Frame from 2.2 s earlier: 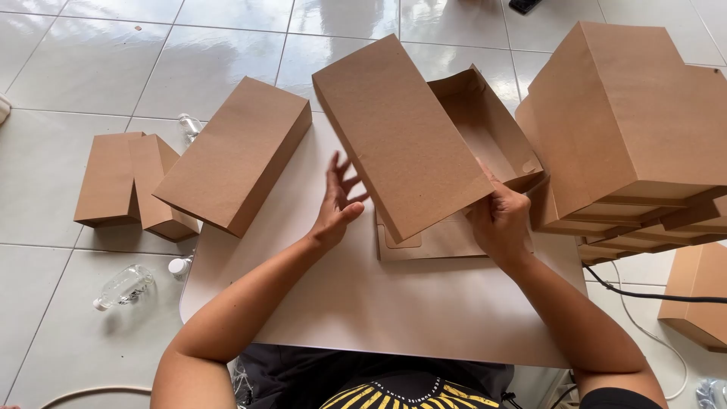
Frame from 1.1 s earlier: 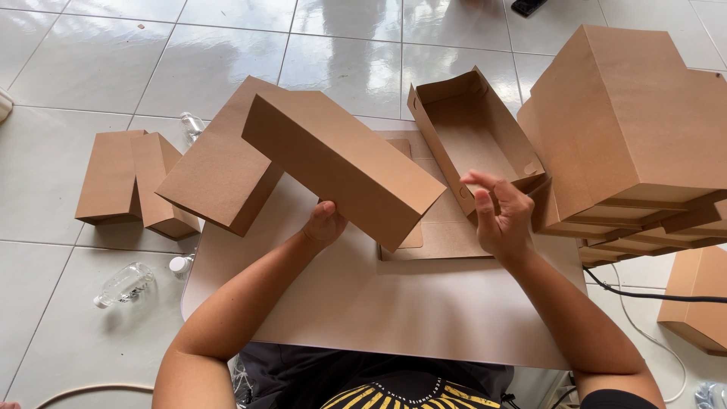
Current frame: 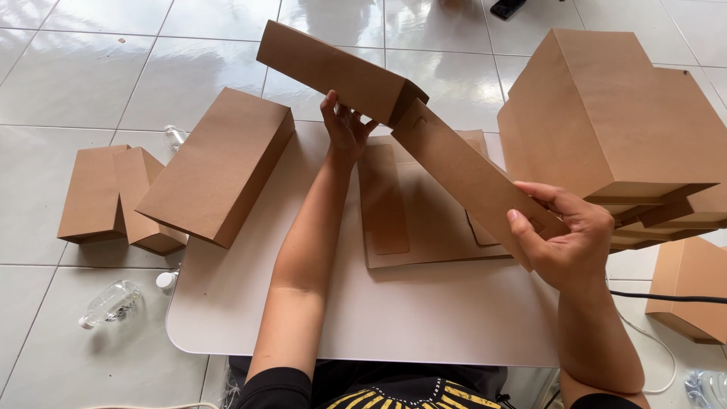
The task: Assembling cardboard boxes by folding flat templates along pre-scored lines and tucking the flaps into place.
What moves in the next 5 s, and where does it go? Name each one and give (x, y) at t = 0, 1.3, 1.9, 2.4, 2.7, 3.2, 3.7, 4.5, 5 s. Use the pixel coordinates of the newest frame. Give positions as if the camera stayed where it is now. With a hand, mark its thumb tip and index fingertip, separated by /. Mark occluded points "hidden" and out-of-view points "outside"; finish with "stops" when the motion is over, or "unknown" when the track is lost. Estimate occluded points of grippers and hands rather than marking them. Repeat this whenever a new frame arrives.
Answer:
brown cardboard box sleeve: (338, 75) (336, 88) (335, 89) stops
folded cardboard box tray: (477, 184) (443, 176) (444, 178) (459, 190) (461, 191) (461, 189) (460, 189) (460, 176) (460, 180)
left hand: (334, 93)/(354, 82) (309, 107)/(347, 89) (310, 109)/(346, 89) (324, 110)/(351, 96) stops
right hand: (518, 211)/(522, 187) (483, 203)/(479, 178) (380, 210)/(379, 172) (399, 169)/(389, 146) (401, 169)/(392, 143) (403, 167)/(396, 141) (401, 168)/(393, 144) (390, 158)/(380, 138) (384, 159)/(379, 145)

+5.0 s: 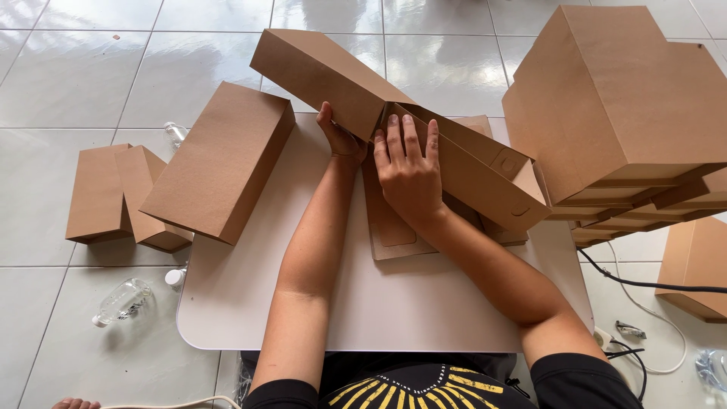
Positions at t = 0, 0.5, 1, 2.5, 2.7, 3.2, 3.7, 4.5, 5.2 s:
brown cardboard box sleeve: (327, 82) (325, 81) (323, 77) (322, 79) (324, 82) (321, 84) (329, 80) (384, 78) (415, 86)
folded cardboard box tray: (463, 169) (457, 171) (456, 170) (422, 172) (431, 170) (432, 158) (421, 151) (443, 155) (457, 159)
left hand: (322, 102)/(348, 85) (321, 99)/(351, 84) (320, 99)/(347, 81) (315, 103)/(342, 83) (317, 103)/(345, 84) (314, 100)/(343, 82) (317, 100)/(347, 83) (363, 108)/(395, 98) (387, 115)/(418, 109)
right hand: (385, 150)/(379, 136) (388, 149)/(380, 133) (379, 159)/(373, 146) (443, 209)/(446, 142) (521, 207)/(504, 175) (464, 251)/(471, 222) (436, 243)/(433, 211) (427, 233)/(428, 189) (428, 224)/(430, 183)

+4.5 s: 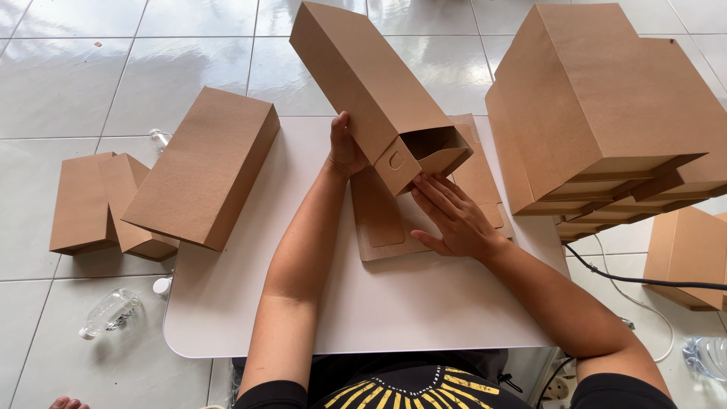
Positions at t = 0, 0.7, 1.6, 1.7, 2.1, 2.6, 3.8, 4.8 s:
brown cardboard box sleeve: (363, 82) (394, 89) (403, 91) (404, 91) (395, 92) (380, 88) (414, 116) (442, 106)
folded cardboard box tray: (423, 157) (437, 160) (440, 166) (440, 166) (416, 146) (395, 130) (443, 147) (467, 147)
left hand: (344, 112)/(375, 102) (367, 118)/(398, 112) (377, 123)/(405, 116) (379, 122)/(407, 116) (354, 114)/(396, 101) (333, 108)/(386, 97) (425, 129)/(367, 109) (450, 159)/(431, 82)
right hand: (410, 234)/(409, 191) (412, 226)/(411, 185) (410, 221)/(410, 181) (409, 221)/(409, 181) (408, 222)/(408, 180) (408, 216)/(412, 172) (429, 211)/(454, 190) (453, 188)/(455, 189)

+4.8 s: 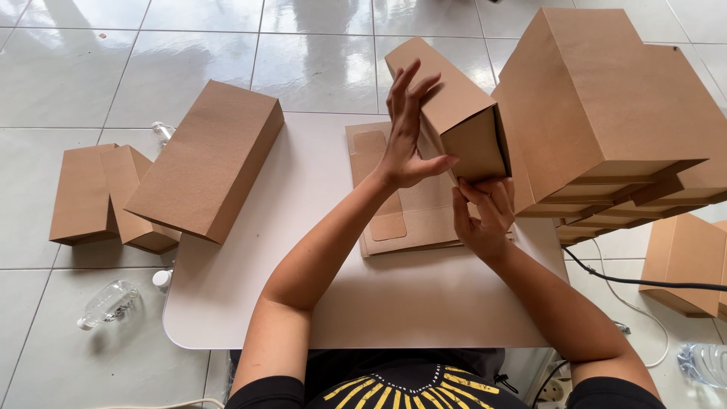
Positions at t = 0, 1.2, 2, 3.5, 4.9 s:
brown cardboard box sleeve: (450, 105) (366, 119) (395, 141) (162, 150) (180, 153)
folded cardboard box tray: (474, 147) (323, 160) hidden hidden hidden
left hand: (457, 158)/(440, 81) (316, 167)/(301, 143) (307, 171)/(299, 138) (82, 207)/(60, 219) outside
right hand: (459, 187)/(460, 188) (414, 219)/(424, 187) (439, 196)/(485, 140) (251, 142)/(273, 100) (241, 143)/(233, 132)

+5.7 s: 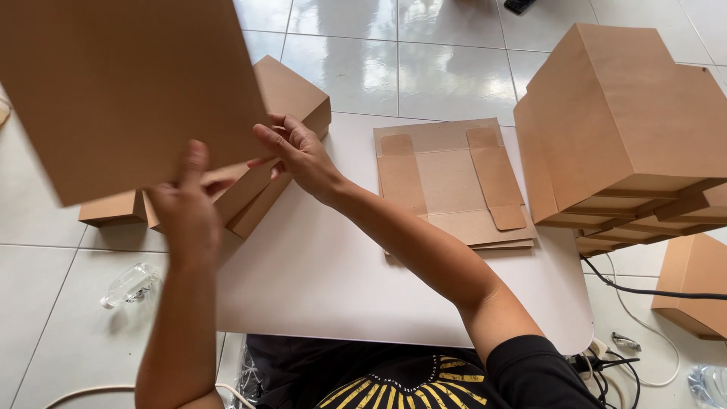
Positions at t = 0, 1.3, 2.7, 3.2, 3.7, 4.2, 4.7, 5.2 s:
stack of flattened cardboard sleeves: (131, 91) (437, 202) (372, 207) (359, 218) (360, 222) (362, 239) stops
flat cardboard tray template with flaps: (450, 182) (450, 182) (450, 182) (455, 171) (524, 114) (432, 161) stops
left hand: (193, 134)/(173, 131) (370, 196)/(370, 182) (448, 276)/(443, 231) (432, 264)/(432, 236) (447, 249)/(424, 218) (389, 214)/(389, 201) (367, 179)/(353, 156) (398, 201)/(387, 194)
right hand: (261, 130)/(256, 122) (457, 204)/(451, 188) (444, 218)/(490, 170) (487, 186)/(509, 149) (554, 165)/(594, 149) (463, 194)/(478, 154) (469, 193)/(470, 169) (409, 248)/(401, 194)

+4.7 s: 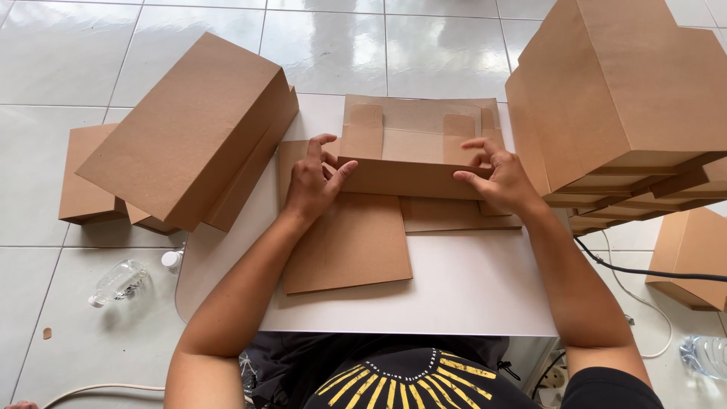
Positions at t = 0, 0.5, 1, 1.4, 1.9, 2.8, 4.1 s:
flat cardboard tray template with flaps: (412, 148) (411, 150) (410, 151) (410, 148) (392, 142) (403, 149) (394, 148)
left hand: (351, 165)/(335, 139) (385, 186)/(374, 178) (370, 188)/(366, 175) (366, 187)/(354, 153) (358, 177)/(361, 175) (327, 153)/(324, 160) (365, 177)/(344, 153)
right hand: (459, 176)/(461, 150) (398, 235)/(388, 178) (403, 233)/(421, 178) (435, 201)/(497, 166) (425, 205)/(429, 183) (490, 160)/(484, 155) (455, 161)/(467, 141)

